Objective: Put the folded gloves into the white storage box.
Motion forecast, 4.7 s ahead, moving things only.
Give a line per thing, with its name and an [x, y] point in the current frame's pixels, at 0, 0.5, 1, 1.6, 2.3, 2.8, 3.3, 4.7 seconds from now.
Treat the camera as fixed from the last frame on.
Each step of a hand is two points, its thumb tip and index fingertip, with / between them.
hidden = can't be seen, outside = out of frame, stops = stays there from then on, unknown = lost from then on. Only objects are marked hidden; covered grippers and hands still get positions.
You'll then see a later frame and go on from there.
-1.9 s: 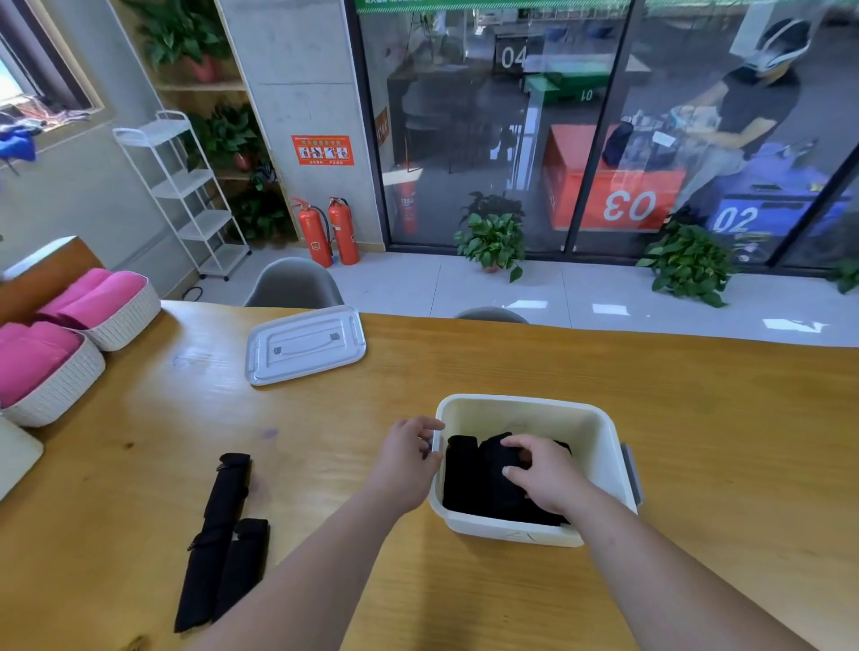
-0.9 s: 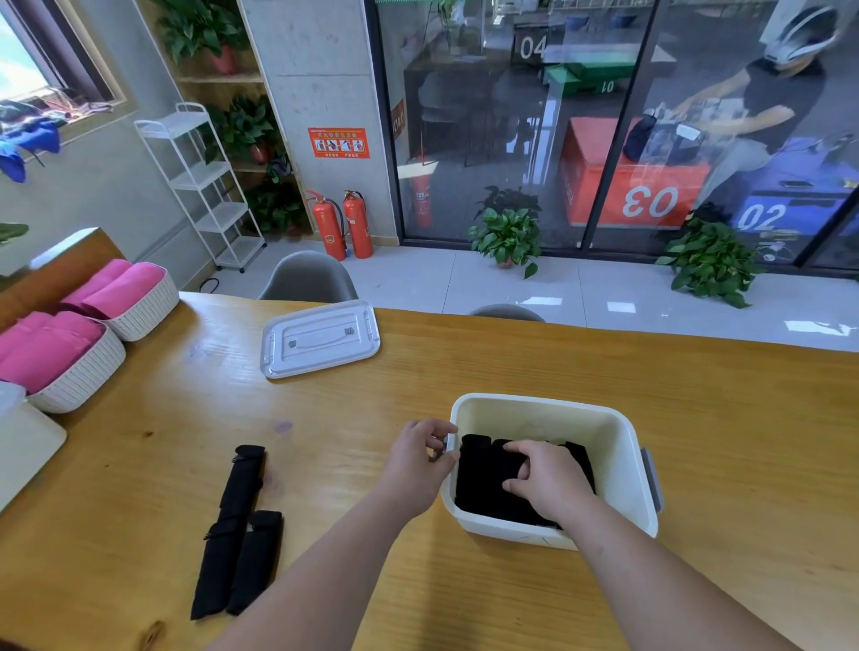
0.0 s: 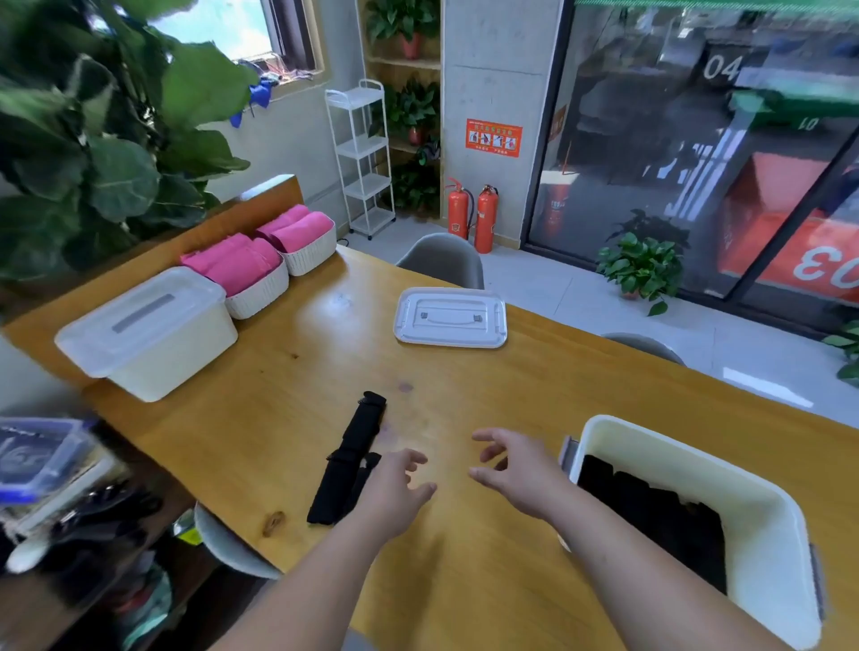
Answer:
folded black glove: [364, 477] [364, 477] [388, 499] [407, 462] [566, 440] [732, 520] [680, 532] [696, 541]
left hand: [435, 479]/[425, 457] [371, 495]/[364, 466] [386, 502]/[374, 476] [405, 465]/[400, 445] [558, 437]/[554, 414] [630, 474]/[626, 452] [621, 477]/[620, 457] [625, 470]/[642, 454]
right hand: [467, 469]/[471, 435] [402, 507]/[407, 472] [396, 509]/[398, 476] [421, 464]/[424, 427] [578, 453]/[580, 407] [748, 522]/[744, 475] [698, 535]/[688, 489] [720, 534]/[711, 491]

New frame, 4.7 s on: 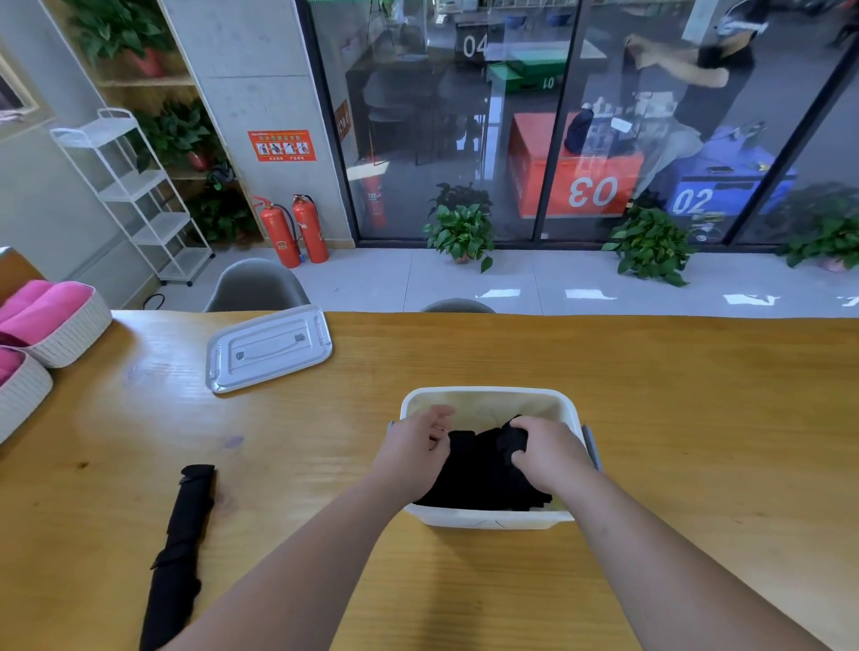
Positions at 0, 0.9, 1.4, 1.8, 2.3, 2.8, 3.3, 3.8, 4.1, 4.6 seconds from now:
folded black glove: [513, 464] [493, 468] stops
folded black glove: [191, 507] [191, 507] [191, 507] [191, 507] [191, 507] [192, 498] [204, 501] [217, 477] [255, 448] [370, 435]
left hand: [437, 434]/[449, 412] [422, 435]/[431, 411] [421, 438]/[432, 413] [364, 449]/[367, 424] [254, 506]/[250, 482] [178, 523]/[173, 501] [185, 506]/[170, 503] [203, 482]/[193, 478] [246, 456]/[242, 444] [365, 439]/[361, 420]
right hand: [525, 450]/[514, 416] [500, 465]/[497, 430] [494, 482]/[479, 436] [428, 434]/[427, 396] [295, 474]/[296, 444] [231, 516]/[235, 480] [222, 516]/[227, 482] [238, 485]/[241, 458] [258, 435]/[253, 407] [378, 428]/[364, 391]

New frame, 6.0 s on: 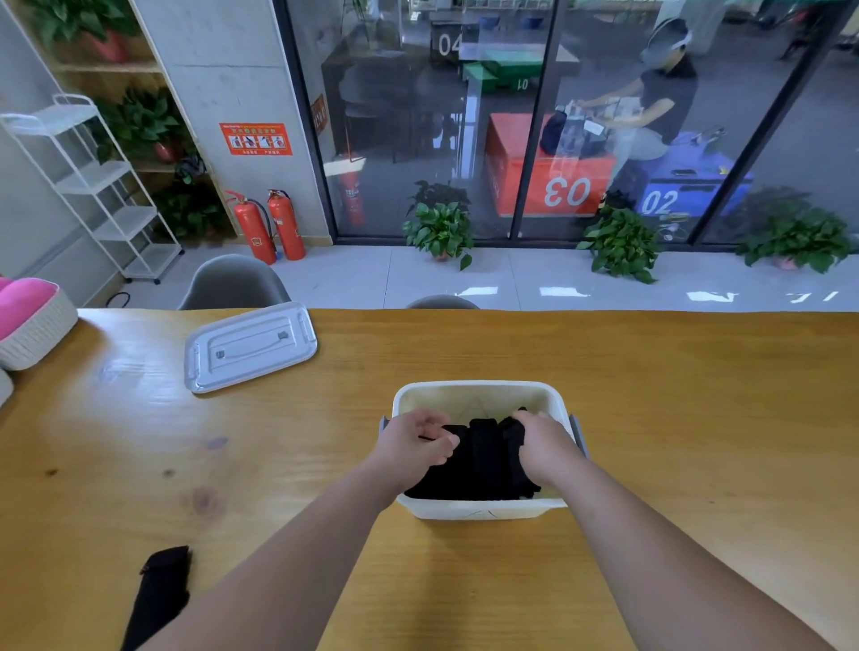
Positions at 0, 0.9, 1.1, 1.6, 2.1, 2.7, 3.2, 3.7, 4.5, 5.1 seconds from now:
folded black glove: [158, 597] [158, 597] [158, 597] [158, 597] [158, 597] [157, 595] [173, 594] [209, 546] [393, 429] [468, 432]
left hand: [453, 439]/[448, 422] [453, 437]/[449, 421] [450, 435]/[446, 418] [375, 431]/[370, 416] [247, 508]/[238, 496] [141, 599]/[117, 583] [157, 596]/[134, 598] [196, 548]/[185, 548] [386, 428]/[378, 420] [394, 446]/[392, 421]
right hand: [542, 447]/[516, 409] [522, 466]/[503, 429] [499, 453]/[497, 420] [407, 433]/[409, 398] [274, 484]/[280, 443] [208, 574]/[216, 527] [206, 586]/[212, 542] [219, 540]/[218, 504] [400, 431]/[392, 389] [475, 421]/[464, 388]

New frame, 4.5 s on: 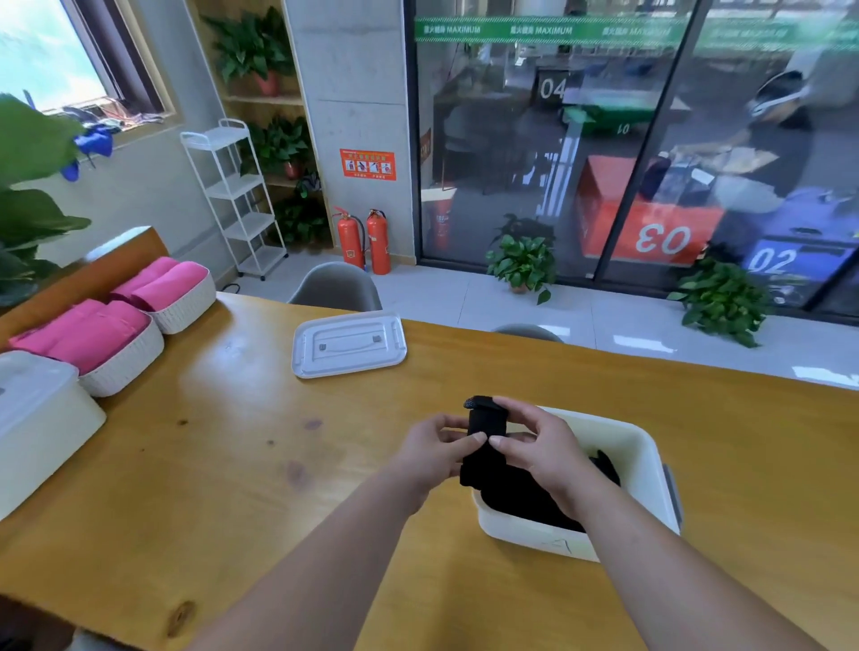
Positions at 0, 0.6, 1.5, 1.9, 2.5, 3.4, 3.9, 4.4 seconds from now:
folded black glove: [485, 440] [555, 460] [502, 475] [499, 479] [487, 474] stops
left hand: [483, 437]/[473, 428] [483, 457]/[484, 433] [480, 458]/[481, 437] [480, 460]/[483, 438] [480, 459]/[483, 439] [479, 457]/[467, 424] [429, 422]/[407, 397] [350, 382]/[328, 369]
right hand: [496, 442]/[493, 401] [567, 449]/[559, 415] [501, 472]/[505, 436] [498, 493]/[501, 445] [526, 483]/[528, 470] [588, 474]/[591, 442] [502, 408]/[509, 379] [404, 370]/[414, 347]

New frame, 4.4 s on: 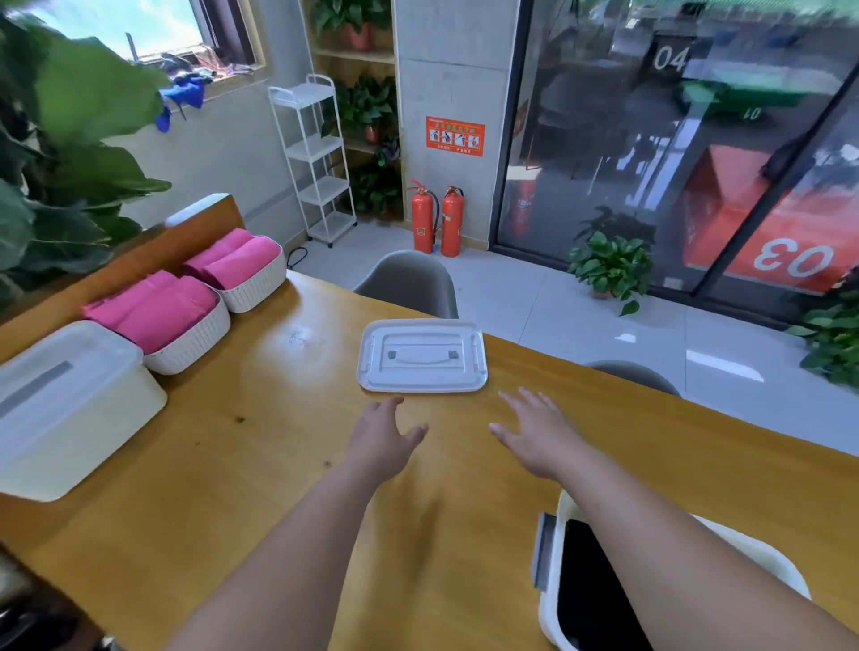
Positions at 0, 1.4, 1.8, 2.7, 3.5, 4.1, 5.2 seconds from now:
translucent box lid: [421, 356] [432, 356] [498, 354] [736, 505] [664, 593] stops
white storage box with gray latches: [658, 591] [658, 591] [658, 591] [658, 591] [658, 591] [627, 593] [624, 593]
left hand: [424, 421]/[398, 395] [379, 380]/[363, 359] [422, 347]/[411, 336] [633, 404]/[617, 395] [566, 519]/[558, 484] [588, 547]/[567, 556] [583, 542]/[550, 509]
right hand: [492, 420]/[504, 388] [499, 379]/[499, 358] [581, 360]/[586, 344] outside [800, 635]/[798, 593] [799, 633]/[848, 619] [789, 631]/[804, 646]

